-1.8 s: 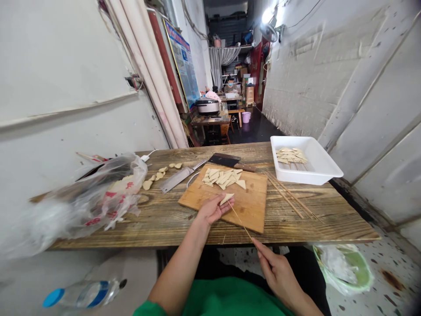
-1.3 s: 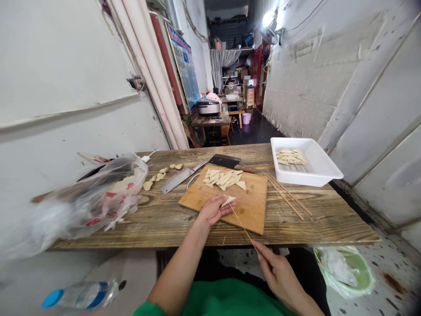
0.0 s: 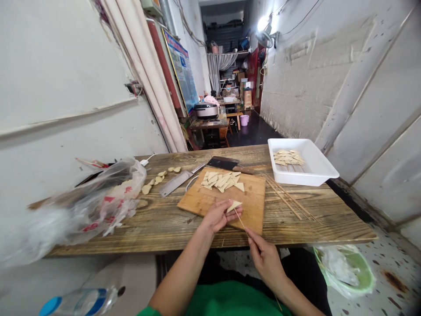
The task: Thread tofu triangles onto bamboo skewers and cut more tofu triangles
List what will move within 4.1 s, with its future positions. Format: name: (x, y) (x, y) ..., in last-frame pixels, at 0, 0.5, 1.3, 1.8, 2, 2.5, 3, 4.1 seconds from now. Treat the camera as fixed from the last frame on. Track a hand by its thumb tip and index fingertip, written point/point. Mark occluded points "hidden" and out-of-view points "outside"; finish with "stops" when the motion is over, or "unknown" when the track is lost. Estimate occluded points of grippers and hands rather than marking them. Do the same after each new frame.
bamboo skewer: (247, 232) (247, 231) (261, 223) (267, 226) (267, 227) (270, 228) (258, 235) (251, 235)
tofu triangle: (234, 205) (237, 207) (259, 214) (265, 219) (265, 220) (267, 222) (256, 228) (249, 229)
tofu triangle: (240, 186) (240, 186) (240, 186) (244, 190) (248, 198) (250, 203) (237, 202) (234, 204)
left hand: (233, 202)/(236, 203) (236, 203)/(240, 205) (242, 191)/(246, 185) (240, 190)/(246, 191) (244, 199)/(249, 194) (250, 210)/(250, 199) (239, 197)/(239, 199) (234, 199)/(237, 201)
right hand: (250, 241)/(243, 229) (250, 239)/(243, 231) (264, 227)/(257, 224) (270, 231)/(264, 229) (269, 232)/(263, 230) (272, 235)/(266, 233) (263, 243)/(256, 237) (255, 242)/(247, 237)

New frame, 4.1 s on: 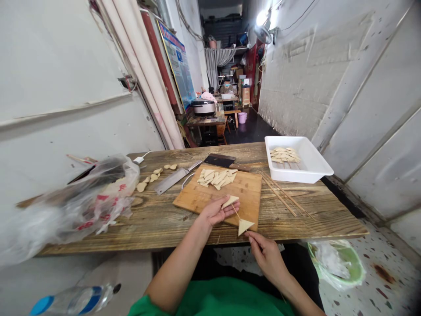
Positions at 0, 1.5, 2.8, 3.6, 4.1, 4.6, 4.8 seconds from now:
bamboo skewer: (247, 232) (250, 230) (252, 233) (253, 233) (252, 228) (256, 223) (256, 223)
tofu triangle: (245, 226) (247, 223) (249, 227) (250, 227) (249, 223) (254, 216) (254, 217)
tofu triangle: (230, 201) (236, 203) (239, 206) (242, 207) (244, 209) (250, 205) (250, 206)
left hand: (230, 196)/(233, 198) (231, 195)/(240, 199) (237, 202)/(240, 202) (241, 203)/(243, 204) (243, 205)/(245, 205) (233, 196)/(234, 193) (221, 186)/(222, 179)
right hand: (250, 238)/(242, 233) (253, 235)/(245, 231) (257, 242)/(248, 233) (257, 241)/(247, 233) (255, 236)/(246, 227) (259, 230)/(252, 224) (260, 230)/(254, 225)

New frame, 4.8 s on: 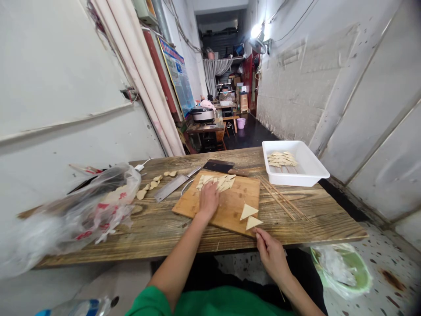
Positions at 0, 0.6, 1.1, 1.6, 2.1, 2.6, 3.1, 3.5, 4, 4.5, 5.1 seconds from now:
bamboo skewer: (255, 228) (255, 229) (252, 230) (250, 221) (243, 223) (244, 226) (246, 230) (246, 229) (254, 223) (255, 225) (253, 227)
tofu triangle: (253, 222) (253, 223) (250, 223) (248, 211) (245, 213) (243, 213) (243, 220) (244, 220) (252, 215) (253, 218) (251, 220)
tofu triangle: (248, 211) (248, 211) (245, 213) (244, 199) (235, 201) (236, 200) (236, 202) (239, 204) (247, 203) (248, 206) (247, 209)
tofu triangle: hidden (213, 182) (226, 199) (223, 203) (220, 208) stops
left hand: (219, 192)/(221, 184) (217, 186)/(220, 185) (227, 200)/(228, 198) (241, 211)/(238, 208) (244, 209)/(248, 211) (240, 207)/(247, 210) (233, 194)/(238, 195) (236, 196)/(241, 199) (219, 199)/(218, 199) (222, 212)/(222, 205) (223, 210)/(216, 208)
right hand: (259, 235)/(252, 230) (258, 236)/(252, 231) (255, 236)/(249, 232) (250, 226)/(246, 229) (243, 228)/(237, 229) (246, 235)/(239, 234) (247, 236)/(240, 235) (247, 236)/(241, 234) (255, 229)/(250, 227) (256, 232)/(251, 233) (255, 234)/(249, 234)

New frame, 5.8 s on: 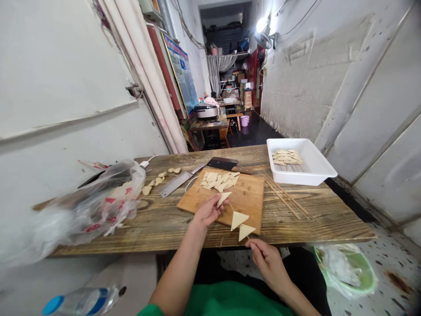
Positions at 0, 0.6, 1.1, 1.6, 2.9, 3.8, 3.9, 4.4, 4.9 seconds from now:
bamboo skewer: (249, 238) (247, 239) (247, 238) (247, 237) (250, 236) (268, 211) (272, 207) (303, 154) (297, 157)
tofu triangle: (245, 231) (243, 232) (244, 232) (244, 230) (247, 229) (265, 204) (269, 200) (298, 153) (292, 155)
tofu triangle: (238, 219) (236, 220) (237, 220) (236, 219) (241, 218) (259, 193) (263, 189) (296, 149) (290, 152)
tofu triangle: (224, 197) (226, 200) (226, 199) (227, 199) (237, 204) (255, 181) (258, 177) (296, 144) (288, 146)
left hand: (221, 195)/(224, 194) (224, 197)/(227, 196) (224, 196)/(227, 196) (225, 195)/(228, 195) (237, 200)/(239, 202) (223, 193)/(222, 189) (223, 194)/(221, 189) (222, 199)/(218, 192) (223, 200)/(220, 193)
right hand: (252, 245)/(246, 247) (250, 245)/(244, 248) (250, 245)/(244, 247) (250, 244)/(244, 246) (253, 242)/(247, 245) (273, 219)/(266, 218) (277, 213)/(270, 213) (300, 155)/(304, 153) (293, 153)/(296, 150)

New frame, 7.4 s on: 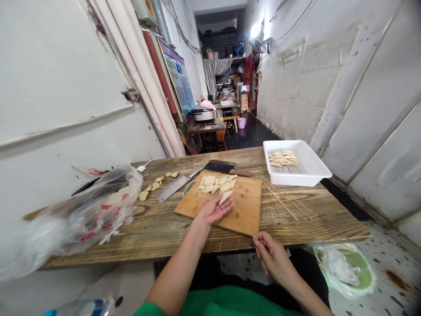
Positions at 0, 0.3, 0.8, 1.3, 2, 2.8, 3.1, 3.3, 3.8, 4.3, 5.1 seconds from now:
tofu triangle: (225, 197) (225, 198) (227, 198) (229, 199) (236, 203) (236, 204) (237, 206) (241, 210) (247, 215) (248, 216) (244, 223)
left hand: (222, 193)/(226, 193) (223, 194)/(225, 194) (224, 195)/(227, 195) (227, 195)/(230, 196) (235, 199)/(237, 201) (234, 199)/(237, 202) (235, 201)/(238, 204) (239, 205)/(241, 207) (234, 201)/(237, 202) (217, 187)/(216, 188) (225, 198)/(225, 194)
right hand: (255, 240)/(253, 245) (255, 241)/(248, 234) (256, 240)/(248, 232) (258, 241)/(250, 232) (259, 240)/(251, 233) (253, 242)/(245, 235) (252, 242)/(245, 235) (252, 239)/(246, 236) (252, 227)/(247, 227) (253, 228)/(248, 228) (251, 235)/(244, 235)

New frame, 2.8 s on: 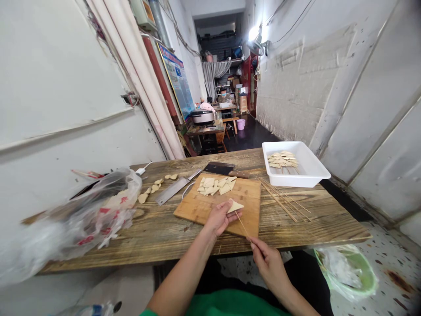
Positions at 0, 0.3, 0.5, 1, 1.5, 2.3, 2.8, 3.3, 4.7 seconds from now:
bamboo skewer: (248, 236) (248, 235) (247, 234) (249, 226) (249, 226) (246, 233) (248, 234) (245, 237) (244, 236)
tofu triangle: (235, 206) (236, 208) (240, 212) (246, 217) (247, 218) (243, 225) (244, 227) (242, 230) (241, 228)
left hand: (233, 201)/(235, 204) (234, 203)/(237, 206) (238, 207)/(240, 209) (233, 203)/(236, 204) (216, 189)/(215, 190) (225, 200)/(224, 196) (227, 201)/(226, 199) (222, 197)/(221, 197) (224, 198)/(225, 198)
right hand: (252, 244)/(244, 238) (251, 244)/(244, 238) (251, 242)/(245, 238) (251, 230)/(246, 229) (252, 230)/(247, 230) (250, 237)/(244, 237) (250, 239)/(244, 238) (249, 243)/(243, 241) (248, 241)/(241, 237)

